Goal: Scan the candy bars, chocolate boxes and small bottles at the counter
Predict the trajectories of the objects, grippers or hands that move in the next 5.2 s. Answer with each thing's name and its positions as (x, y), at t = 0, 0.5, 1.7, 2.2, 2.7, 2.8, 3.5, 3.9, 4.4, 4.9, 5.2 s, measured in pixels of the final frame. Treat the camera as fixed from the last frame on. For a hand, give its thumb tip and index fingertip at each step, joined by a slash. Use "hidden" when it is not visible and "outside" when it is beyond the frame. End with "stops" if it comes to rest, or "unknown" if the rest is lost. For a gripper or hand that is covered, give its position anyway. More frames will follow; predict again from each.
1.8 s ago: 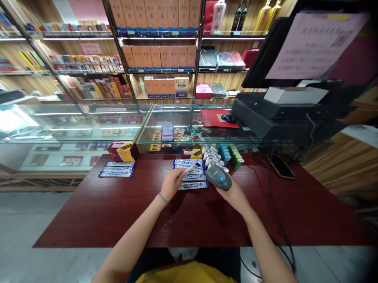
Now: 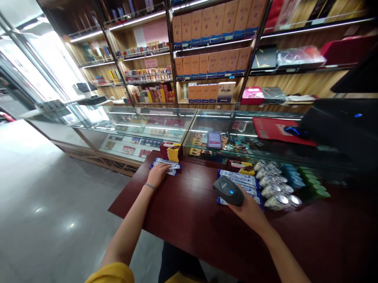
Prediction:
gray handheld barcode scanner: (228, 190) (229, 190) hidden (296, 211) (291, 206) (276, 202) (244, 193) (245, 193) (239, 193) stops
blue and white candy bar: (243, 184) (243, 184) (243, 184) (256, 192) (240, 174) (225, 177) (209, 173) (207, 173) (176, 166) (168, 167) (168, 166)
left hand: (167, 170)/(172, 167) (165, 167)/(170, 163) (221, 186)/(224, 180) (240, 191)/(244, 188) (225, 176)/(226, 173) (217, 174)/(216, 171) (205, 171)/(205, 170) (203, 169)/(203, 168) (173, 171)/(176, 166) (165, 170)/(169, 166) (168, 172)/(170, 164)

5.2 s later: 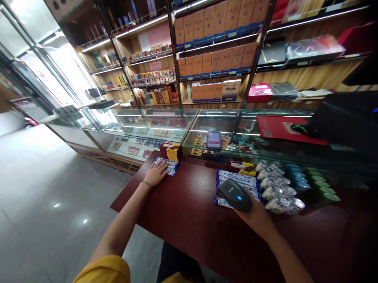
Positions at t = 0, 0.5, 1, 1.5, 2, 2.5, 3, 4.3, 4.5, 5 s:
gray handheld barcode scanner: (235, 195) (265, 193) (289, 203) (288, 200) (245, 198) (241, 201) (239, 197) (225, 190) (225, 190) (248, 189)
blue and white candy bar: (224, 203) (224, 203) (245, 207) (242, 191) (206, 176) (206, 176) (195, 164) (168, 165) stops
left hand: (168, 171)/(170, 164) (187, 174)/(189, 166) (241, 211)/(243, 200) (232, 192)/(234, 192) (205, 173)/(207, 175) (205, 173)/(207, 175) (195, 171)/(194, 164) (169, 169)/(171, 162) (169, 170)/(171, 163) (173, 169)/(174, 162)
right hand: (234, 204)/(233, 191) (260, 203)/(259, 186) (285, 217)/(280, 203) (281, 212)/(277, 202) (244, 210)/(245, 193) (242, 211)/(240, 197) (238, 207)/(237, 193) (224, 199)/(222, 185) (225, 200)/(223, 185) (246, 199)/(245, 181)

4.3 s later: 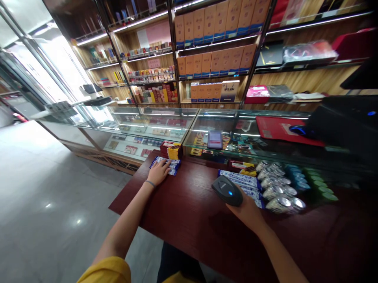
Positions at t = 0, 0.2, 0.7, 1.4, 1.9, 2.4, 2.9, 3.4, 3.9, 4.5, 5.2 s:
gray handheld barcode scanner: (227, 190) (228, 191) (251, 189) (292, 202) (295, 206) (266, 203) (252, 207) (254, 201) (237, 191) (206, 187) (219, 194)
blue and white candy bar: (239, 176) (239, 176) (239, 176) (243, 177) (242, 178) (209, 179) (213, 182) (209, 178) (178, 165) (164, 169) (164, 168)
left hand: (169, 168)/(171, 161) (170, 170)/(171, 162) (174, 169)/(174, 161) (240, 185)/(245, 178) (240, 183)/(245, 180) (212, 181)/(210, 173) (215, 186)/(215, 177) (209, 177)/(209, 173) (175, 170)/(177, 165) (162, 174)/(166, 169) (175, 175)/(177, 168)
right hand: (227, 199)/(225, 185) (227, 200)/(226, 185) (249, 199)/(247, 181) (291, 216)/(288, 200) (294, 219)/(292, 202) (265, 216)/(266, 197) (255, 222)/(253, 203) (254, 214)/(254, 197) (237, 202)/(237, 189) (207, 197)/(207, 186) (220, 204)/(218, 188)

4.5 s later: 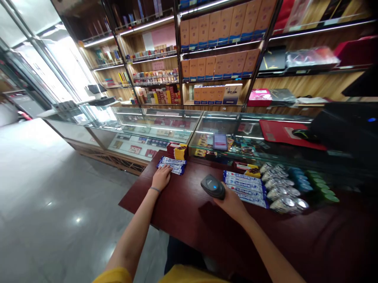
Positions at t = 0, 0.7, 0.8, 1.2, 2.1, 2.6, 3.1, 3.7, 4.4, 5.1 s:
gray handheld barcode scanner: (213, 187) (226, 194) (234, 195) (274, 209) (290, 215) (275, 206) (260, 202) (252, 194) (220, 191) (216, 190)
blue and white candy bar: (244, 188) (244, 188) (244, 188) (244, 188) (254, 189) (222, 178) (222, 178) (215, 171) (171, 172) (170, 172)
left hand: (169, 173)/(173, 169) (182, 175)/(183, 168) (192, 178)/(195, 170) (237, 193)/(242, 183) (239, 188)/(247, 183) (222, 178)/(220, 172) (223, 180)/(222, 175) (213, 171)/(212, 165) (168, 175)/(173, 172) (165, 174)/(169, 171)
right hand: (214, 196)/(213, 186) (227, 203)/(225, 188) (235, 206)/(233, 190) (275, 221)/(273, 201) (290, 227)/(289, 208) (275, 218)/(276, 200) (261, 214)/(259, 197) (251, 204)/(251, 190) (221, 201)/(221, 188) (218, 200)/(217, 186)

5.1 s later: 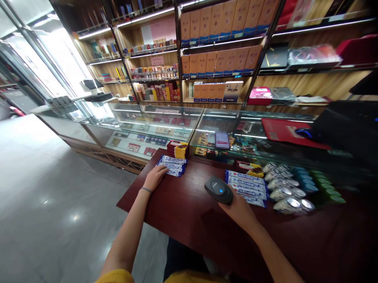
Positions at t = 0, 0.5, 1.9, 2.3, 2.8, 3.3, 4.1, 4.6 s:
gray handheld barcode scanner: (219, 190) (237, 193) (295, 213) (281, 209) (270, 209) (262, 200) (217, 190) (216, 189)
blue and white candy bar: (249, 200) (249, 200) (261, 196) (233, 188) (234, 188) (227, 176) (167, 174) (168, 173)
left hand: (165, 173)/(169, 170) (188, 179)/(191, 170) (243, 193)/(246, 193) (232, 182)/(231, 185) (234, 182)/(233, 187) (227, 178)/(223, 171) (164, 177)/(169, 173) (161, 175)/(168, 170)
right hand: (220, 200)/(219, 186) (239, 205)/(238, 188) (292, 225)/(293, 207) (281, 223)/(283, 205) (272, 222)/(270, 205) (262, 213)/(263, 197) (219, 199)/(219, 187) (217, 198)/(218, 186)

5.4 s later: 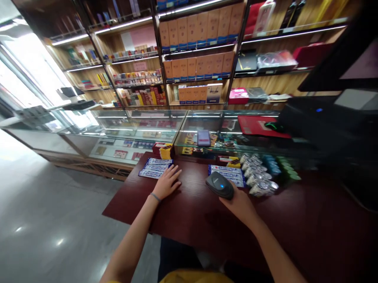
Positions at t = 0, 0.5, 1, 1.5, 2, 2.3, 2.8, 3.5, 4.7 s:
gray handheld barcode scanner: (220, 185) (253, 193) (267, 197) (267, 196) (261, 193) (261, 190) (245, 192) (236, 187) (219, 183)
blue and white candy bar: (233, 182) (233, 182) (232, 181) (230, 177) (222, 173) (213, 172) (212, 175) (185, 165) (160, 162)
left hand: (180, 182)/(182, 171) (219, 187)/(223, 178) (228, 186)/(229, 180) (223, 183)/(224, 179) (219, 178)/(219, 173) (212, 172)/(214, 171) (210, 173)/(213, 176) (185, 170)/(186, 165) (159, 163)/(162, 159)
right hand: (221, 195)/(221, 182) (253, 205)/(253, 188) (268, 208)/(267, 195) (265, 207)/(266, 193) (260, 204)/(262, 189) (259, 200)/(262, 186) (247, 204)/(247, 187) (236, 197)/(236, 185) (219, 192)/(220, 180)

